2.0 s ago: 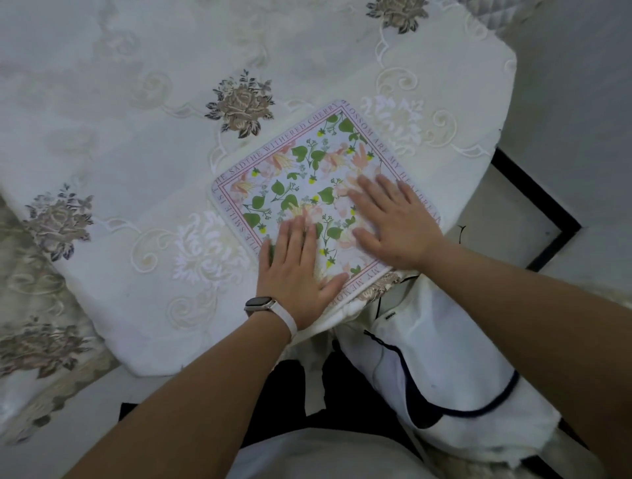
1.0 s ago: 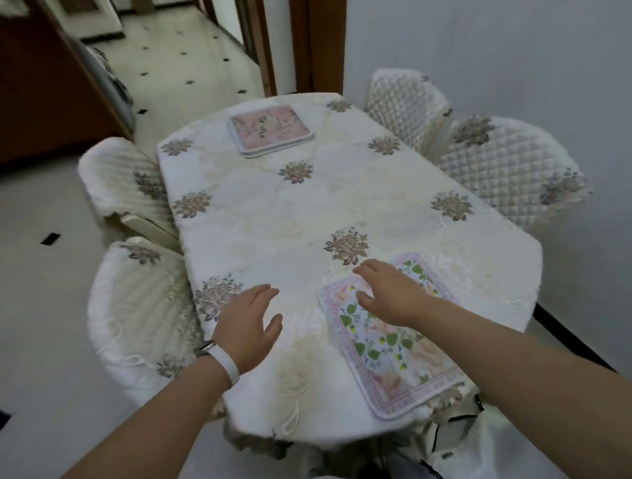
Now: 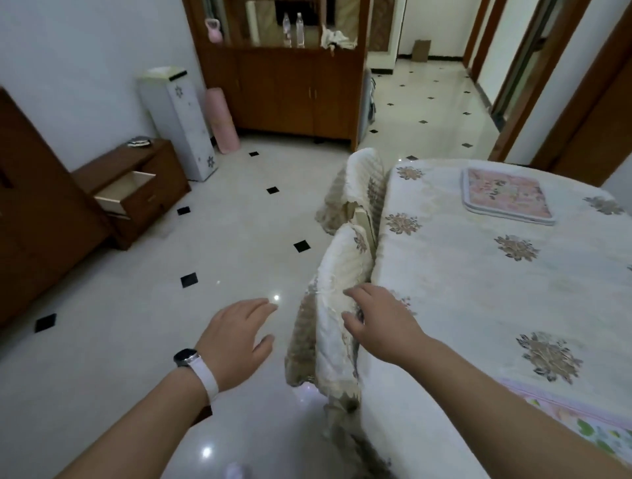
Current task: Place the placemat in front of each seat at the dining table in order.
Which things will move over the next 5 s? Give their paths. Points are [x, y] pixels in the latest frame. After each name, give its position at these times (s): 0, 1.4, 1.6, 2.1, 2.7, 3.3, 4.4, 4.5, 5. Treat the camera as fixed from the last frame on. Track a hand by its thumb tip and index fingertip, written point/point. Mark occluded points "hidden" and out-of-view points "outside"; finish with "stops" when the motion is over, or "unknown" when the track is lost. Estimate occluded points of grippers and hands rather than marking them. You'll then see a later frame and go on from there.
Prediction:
left hand: [270, 336]/[271, 312] [196, 181]/[200, 179] [218, 162]/[220, 162] [236, 135]/[239, 138] [260, 105]/[267, 107] [301, 95]/[306, 98] [388, 90]/[393, 94] [397, 88]/[403, 93] [437, 96]/[444, 102]
right hand: [343, 308]/[343, 285] [238, 181]/[246, 177] [254, 159]/[262, 159] [274, 138]/[281, 136] [287, 108]/[297, 106] [322, 101]/[330, 105] [399, 89]/[408, 93] [405, 87]/[415, 91] [437, 112]/[445, 117]

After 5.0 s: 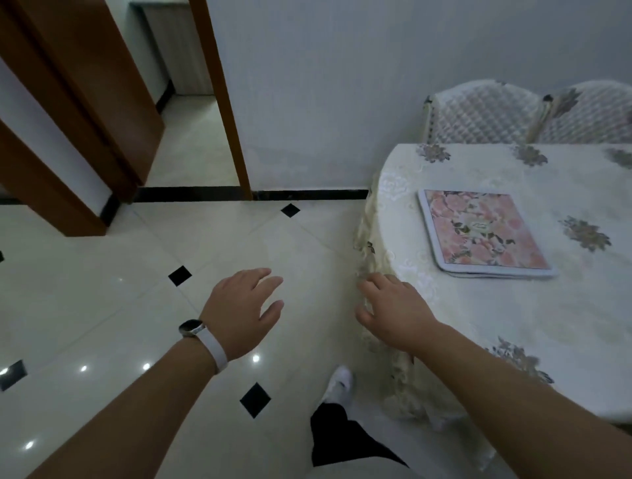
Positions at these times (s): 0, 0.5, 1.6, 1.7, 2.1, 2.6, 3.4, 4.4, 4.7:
pink floral placemat: [481, 230] [481, 230] [481, 230] [481, 230] [476, 221] [474, 227] [469, 215] [403, 99] [389, 79]
left hand: [277, 303]/[274, 286] [345, 189]/[342, 186] [428, 150]/[437, 161] [437, 154]/[445, 165] [457, 172]/[460, 173] [471, 182]/[472, 182] [460, 176]/[460, 176] [384, 73]/[385, 71] [369, 54]/[370, 54]
right hand: [357, 306]/[361, 288] [394, 196]/[398, 189] [454, 196]/[471, 204] [462, 205]/[478, 215] [486, 231]/[493, 245] [504, 249]/[513, 264] [494, 231]/[502, 230] [423, 100]/[424, 97] [408, 81]/[411, 78]

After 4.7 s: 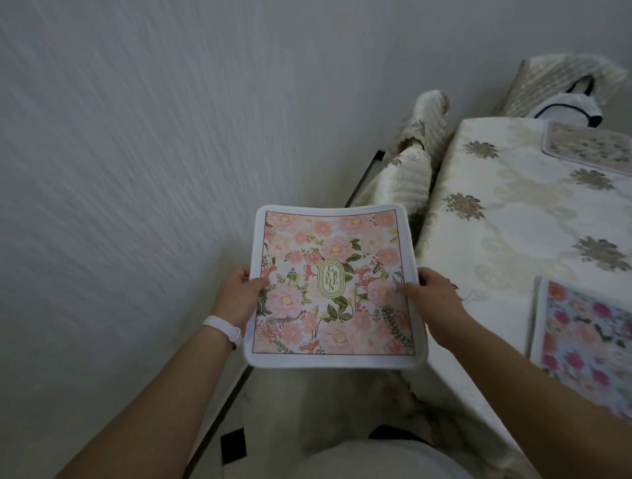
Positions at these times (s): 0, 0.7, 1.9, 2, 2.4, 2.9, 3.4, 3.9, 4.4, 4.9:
pink floral placemat: [333, 281] [317, 181] [445, 122] [454, 123] [478, 125] [481, 134] [489, 129] [494, 144] [497, 149] [496, 156]
left hand: [268, 278]/[267, 274] [269, 181]/[266, 178] [422, 100]/[423, 98] [435, 101]/[435, 98] [468, 104]/[469, 104] [476, 111]/[477, 111] [490, 110]/[491, 109] [499, 125]/[499, 127] [501, 131]/[510, 132] [491, 145]/[504, 148]
right hand: [401, 283]/[398, 275] [369, 179]/[367, 174] [476, 147]/[478, 145] [480, 150]/[483, 148] [493, 149]/[497, 147] [488, 159]/[492, 155] [487, 150]/[489, 151] [490, 161]/[491, 164] [492, 165]/[494, 168] [486, 161]/[500, 168]

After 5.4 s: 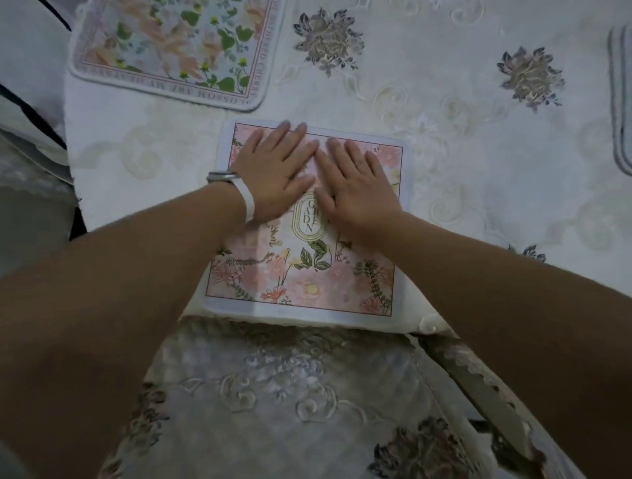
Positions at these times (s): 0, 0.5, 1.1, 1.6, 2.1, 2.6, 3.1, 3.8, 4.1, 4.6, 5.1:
left hand: [310, 174]/[312, 137] [314, 144]/[306, 107] [269, 211]/[231, 168] [296, 278]/[286, 230] [306, 211]/[309, 175] [270, 256]/[241, 209] [288, 293]/[277, 243] [331, 291]/[309, 243] [540, 316]/[504, 265] outside outside
right hand: [319, 185]/[323, 147] [324, 156]/[334, 118] [361, 230]/[392, 189] [325, 281]/[346, 233] [308, 228]/[322, 183] [347, 249]/[388, 212] [327, 294]/[341, 245] [496, 286]/[493, 262] outside outside outside

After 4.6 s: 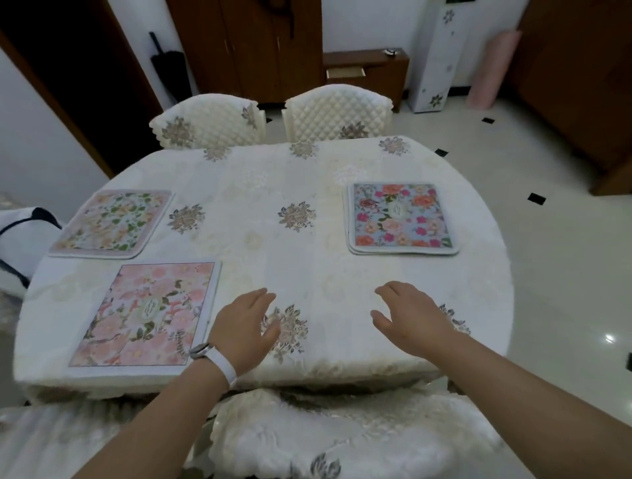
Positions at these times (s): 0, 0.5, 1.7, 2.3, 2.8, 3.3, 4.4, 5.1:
left hand: [278, 319]/[272, 296] [325, 311]/[319, 287] [624, 241]/[590, 228] [564, 165]/[543, 163] [510, 155]/[493, 155] [508, 139]/[486, 140] [435, 214]/[417, 222] [425, 230]/[422, 235]
right hand: [372, 307]/[375, 285] [404, 300]/[406, 280] outside [612, 152]/[601, 143] [546, 134]/[532, 132] [509, 118]/[491, 118] [441, 156]/[427, 158] [411, 178]/[411, 179]

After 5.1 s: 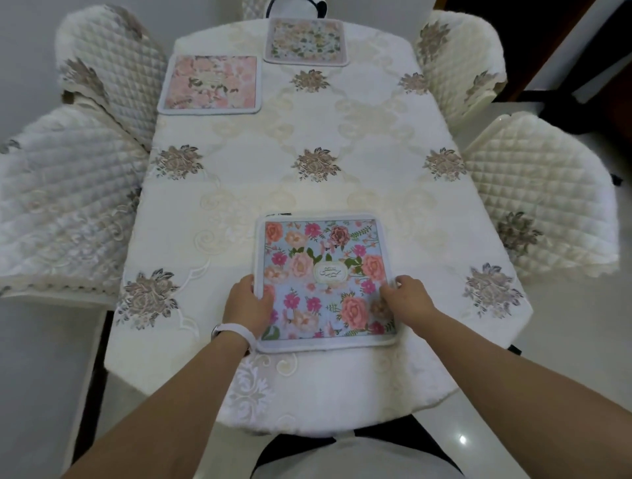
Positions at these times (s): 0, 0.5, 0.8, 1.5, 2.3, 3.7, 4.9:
blue floral placemat: [324, 279] [347, 278] [390, 278] [572, 296] outside [617, 80] [427, 59]
left hand: [271, 288]/[266, 286] [299, 284]/[296, 279] [343, 279]/[338, 270] [541, 291]/[526, 280] outside [615, 73]/[605, 71] [422, 65]/[414, 67]
right hand: [383, 287]/[390, 294] [413, 292]/[413, 288] [463, 301]/[461, 292] outside outside outside [467, 23]/[461, 22]

